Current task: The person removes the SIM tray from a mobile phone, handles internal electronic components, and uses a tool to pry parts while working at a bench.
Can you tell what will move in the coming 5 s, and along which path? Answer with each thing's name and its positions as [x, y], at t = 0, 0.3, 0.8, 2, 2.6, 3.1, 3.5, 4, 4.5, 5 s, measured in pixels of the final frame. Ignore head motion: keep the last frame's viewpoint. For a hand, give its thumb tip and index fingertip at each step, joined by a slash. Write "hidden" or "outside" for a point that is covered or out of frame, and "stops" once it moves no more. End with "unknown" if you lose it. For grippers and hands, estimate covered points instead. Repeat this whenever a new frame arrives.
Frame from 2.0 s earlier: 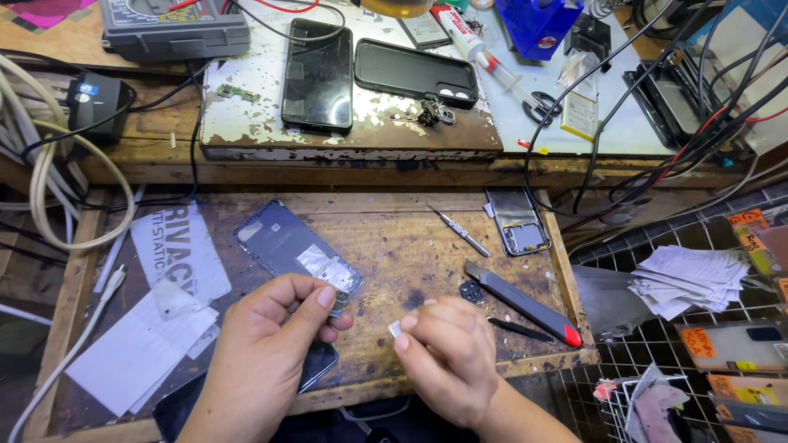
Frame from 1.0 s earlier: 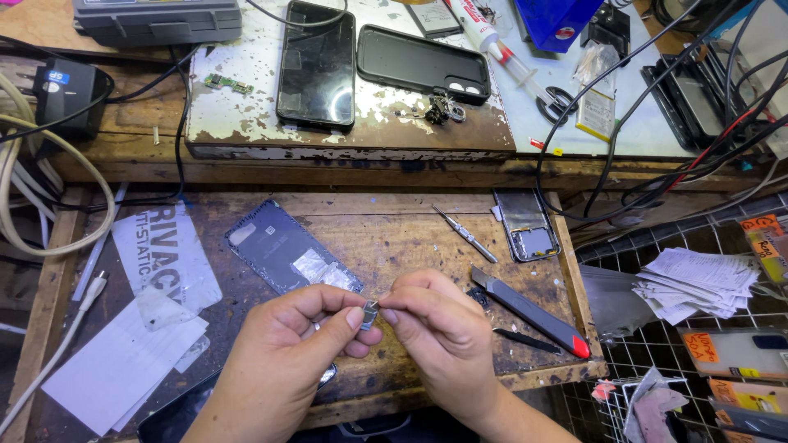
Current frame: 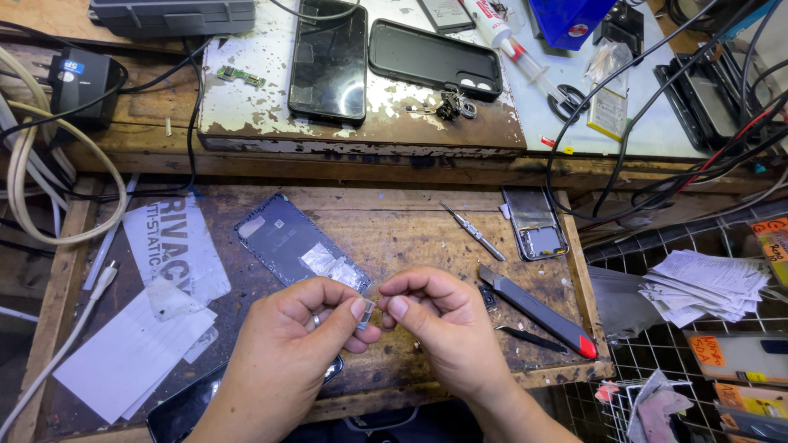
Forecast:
teal smartphone with black screen: [203, 401] [203, 401] [203, 401] [287, 402] [288, 406] [288, 405] [286, 400] [285, 400] stops
small SIM tray: [366, 314] [363, 308] [357, 297] [375, 335] [362, 375] [363, 368] [365, 363] [361, 365] [356, 367] [373, 363]
left hand: [360, 307]/[370, 311] [360, 314]/[360, 310] [350, 302]/[350, 308] [282, 422]/[297, 379] [281, 425]/[303, 383] [273, 432]/[302, 376] [276, 431]/[304, 371] [272, 436]/[303, 372] stops
right hand: [394, 304]/[385, 288] [373, 316]/[369, 310] [370, 297]/[369, 283] [389, 328]/[375, 325] [378, 375]/[360, 366] [384, 390]/[377, 381] [372, 377]/[370, 359] [373, 373]/[380, 370] [369, 369]/[355, 358] [383, 376]/[382, 356]

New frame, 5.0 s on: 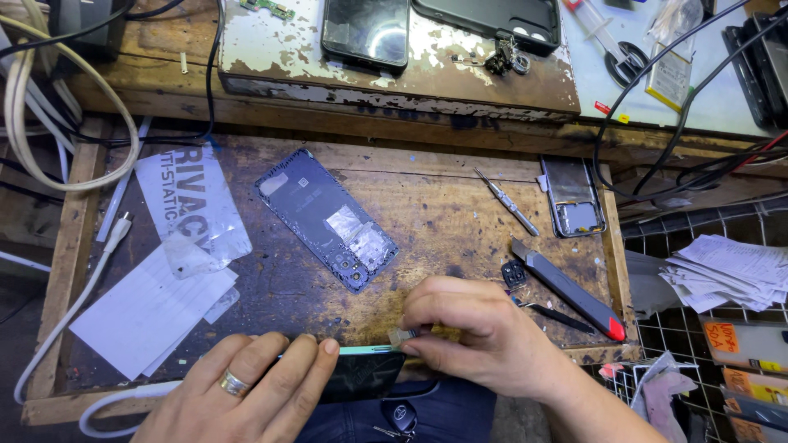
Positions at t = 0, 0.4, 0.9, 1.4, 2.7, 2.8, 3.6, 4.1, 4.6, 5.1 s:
teal smartphone with black screen: [305, 375] [300, 377] [275, 348] [280, 341] [307, 336] [309, 333] [313, 320] [315, 314] [315, 317] [310, 322]
small SIM tray: [401, 336] [393, 349] [384, 328] [377, 321] [414, 309] [413, 306] [407, 291] [403, 293] [403, 292] [404, 286]
white charging cable: [126, 394] [120, 404] [76, 403] [74, 388] [89, 376] [103, 368] [143, 352] [147, 345] [146, 346] [138, 350]
left hand: [291, 405]/[323, 345] [292, 401]/[323, 348] [298, 356]/[318, 328] [305, 361]/[324, 327] [320, 354]/[355, 308] [320, 355]/[352, 307] [326, 351]/[348, 295] [326, 349]/[350, 294] stops
right hand: [411, 350]/[411, 330] [403, 359]/[396, 339] [394, 334]/[396, 322] [386, 325]/[387, 314] [409, 320]/[426, 310] [410, 317]/[425, 310] [410, 306]/[416, 295] [412, 300]/[411, 289] [411, 294]/[412, 289] [415, 282]/[416, 275]

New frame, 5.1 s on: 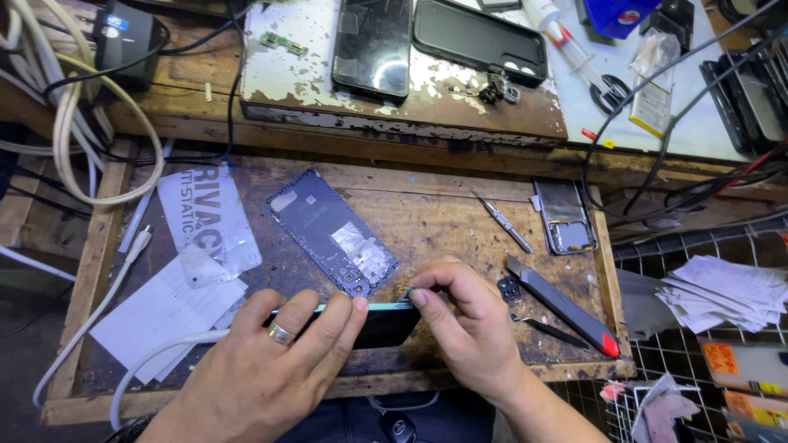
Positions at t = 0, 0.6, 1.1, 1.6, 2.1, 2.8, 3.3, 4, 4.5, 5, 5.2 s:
teal smartphone with black screen: [320, 324] [316, 321] [308, 325] [308, 325] [308, 325] [308, 325] [308, 325] [324, 320] [324, 341] [325, 352] [325, 352]
small SIM tray: [406, 297] [419, 279] [408, 298] [408, 298] [424, 320] [437, 355] [442, 354] [427, 294] [411, 293] [401, 331] [402, 332]
white charging cable: [170, 342] [161, 346] [176, 338] [176, 338] [176, 338] [176, 338] [176, 338] [176, 338] [168, 361] [178, 366] [178, 367]
left hand: [334, 356]/[356, 297] [305, 367]/[323, 282] [398, 315]/[397, 304] [401, 313]/[394, 311] [409, 327]/[407, 311] [430, 353]/[415, 338] [434, 351]/[420, 340] [360, 332]/[342, 274] [336, 366]/[342, 301] [331, 372]/[350, 327] [331, 371]/[351, 327]
right hand: [417, 293]/[417, 286] [433, 275]/[429, 270] [423, 295]/[421, 284] [416, 307]/[423, 292] [426, 327]/[439, 309] [428, 345]/[458, 341] [433, 342]/[463, 341] [431, 305]/[443, 285] [420, 302]/[426, 284] [409, 338]/[413, 329] [407, 338]/[414, 329]

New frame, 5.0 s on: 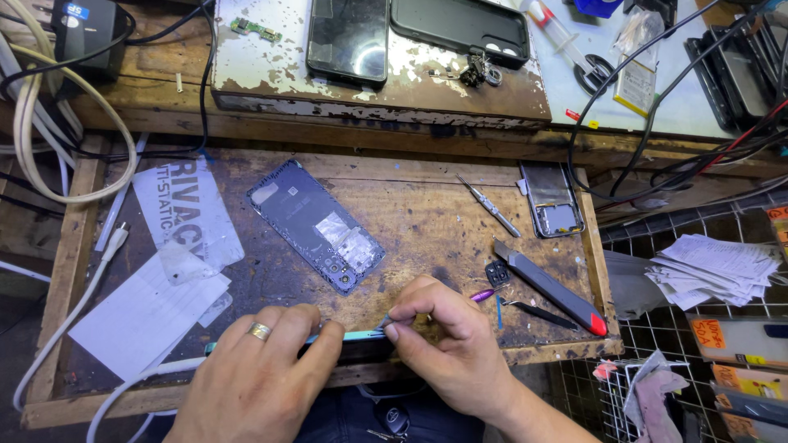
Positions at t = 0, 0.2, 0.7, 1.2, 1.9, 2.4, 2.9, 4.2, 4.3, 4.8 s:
left hand: [315, 369]/[332, 323] [315, 369]/[334, 323] [320, 364]/[338, 325] [328, 360]/[337, 323] [334, 366]/[338, 323] [326, 363]/[338, 324] [328, 364]/[338, 328] stops
right hand: [393, 332]/[397, 322] [391, 332]/[396, 322] [393, 335]/[398, 325] [391, 337]/[395, 328] [389, 330]/[396, 328] [393, 339]/[397, 333] [395, 345]/[395, 338] [393, 353]/[384, 333] [394, 352]/[383, 330] [397, 340]/[399, 336]

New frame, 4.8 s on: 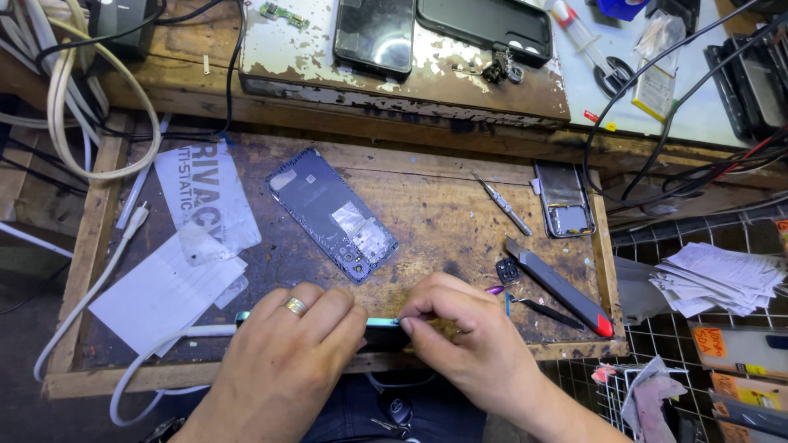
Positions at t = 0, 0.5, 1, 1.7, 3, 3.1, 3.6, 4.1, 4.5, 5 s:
teal smartphone with black screen: [325, 335] [322, 338] [324, 339] [327, 324] [349, 320] [355, 318] [351, 317] [346, 316] [347, 317] [336, 326]
small SIM tray: [398, 321] [394, 329] [396, 331] [399, 318] [390, 311] [391, 311] [390, 303] [394, 303] [397, 303] [400, 303]
white charging cable: [175, 335] [173, 335] [176, 336] [188, 329] hidden hidden hidden hidden hidden [193, 338]
left hand: [345, 351]/[354, 322] [344, 351]/[355, 318] [347, 354]/[359, 322] [348, 342]/[360, 309] [354, 313]/[376, 295] [354, 317]/[371, 297] [347, 317]/[362, 296] [351, 315]/[364, 294] [352, 311]/[368, 290] [357, 334]/[379, 292]
right hand: [408, 329]/[411, 325] [403, 342]/[415, 332] [404, 336]/[409, 329] [405, 328]/[411, 325] [401, 321]/[401, 309] [400, 320]/[399, 307] [400, 311]/[397, 306] [395, 306]/[402, 301] [396, 308]/[409, 303] [410, 301]/[402, 301]

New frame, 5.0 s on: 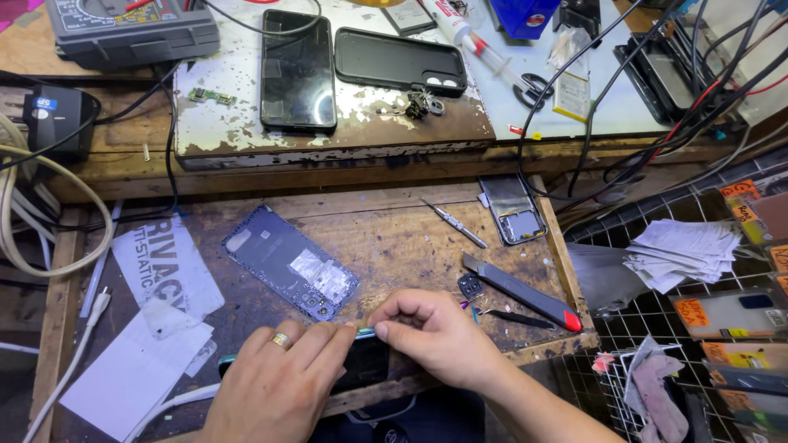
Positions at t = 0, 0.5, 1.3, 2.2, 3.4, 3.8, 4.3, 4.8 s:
right hand: [376, 328]/[371, 329] [377, 328]/[378, 327] [374, 335]/[370, 331] [369, 321]/[374, 320] [373, 338]/[372, 330] [373, 337]/[370, 331] [367, 324]/[374, 317] [366, 318]/[372, 309]

